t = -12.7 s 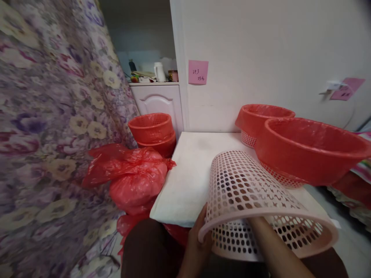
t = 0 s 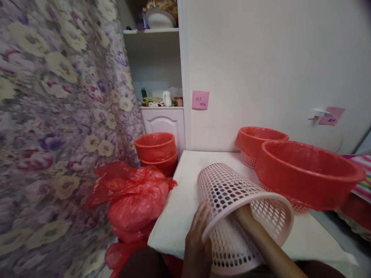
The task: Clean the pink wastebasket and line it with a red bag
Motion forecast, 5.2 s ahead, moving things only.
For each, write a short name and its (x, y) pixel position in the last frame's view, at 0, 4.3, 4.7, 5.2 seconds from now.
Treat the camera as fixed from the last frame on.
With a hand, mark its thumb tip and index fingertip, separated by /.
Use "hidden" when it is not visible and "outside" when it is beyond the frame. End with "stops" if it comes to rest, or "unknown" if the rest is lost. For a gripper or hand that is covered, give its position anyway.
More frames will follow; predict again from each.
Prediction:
pink perforated wastebasket: (238, 210) (240, 213) (243, 212) (247, 209)
gray cleaning cloth: hidden (237, 199) (237, 199) (230, 192)
left hand: (203, 239)/(210, 208) (198, 213)/(205, 193) (203, 215)/(208, 192) (213, 229)/(207, 207)

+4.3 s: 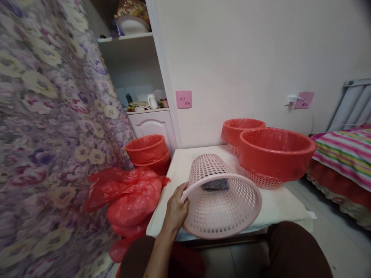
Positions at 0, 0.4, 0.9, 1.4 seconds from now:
pink perforated wastebasket: (219, 195) (221, 193) (228, 191) (228, 192)
left hand: (184, 200)/(189, 183) (188, 200)/(191, 182) (200, 212)/(194, 195) (198, 212)/(193, 196)

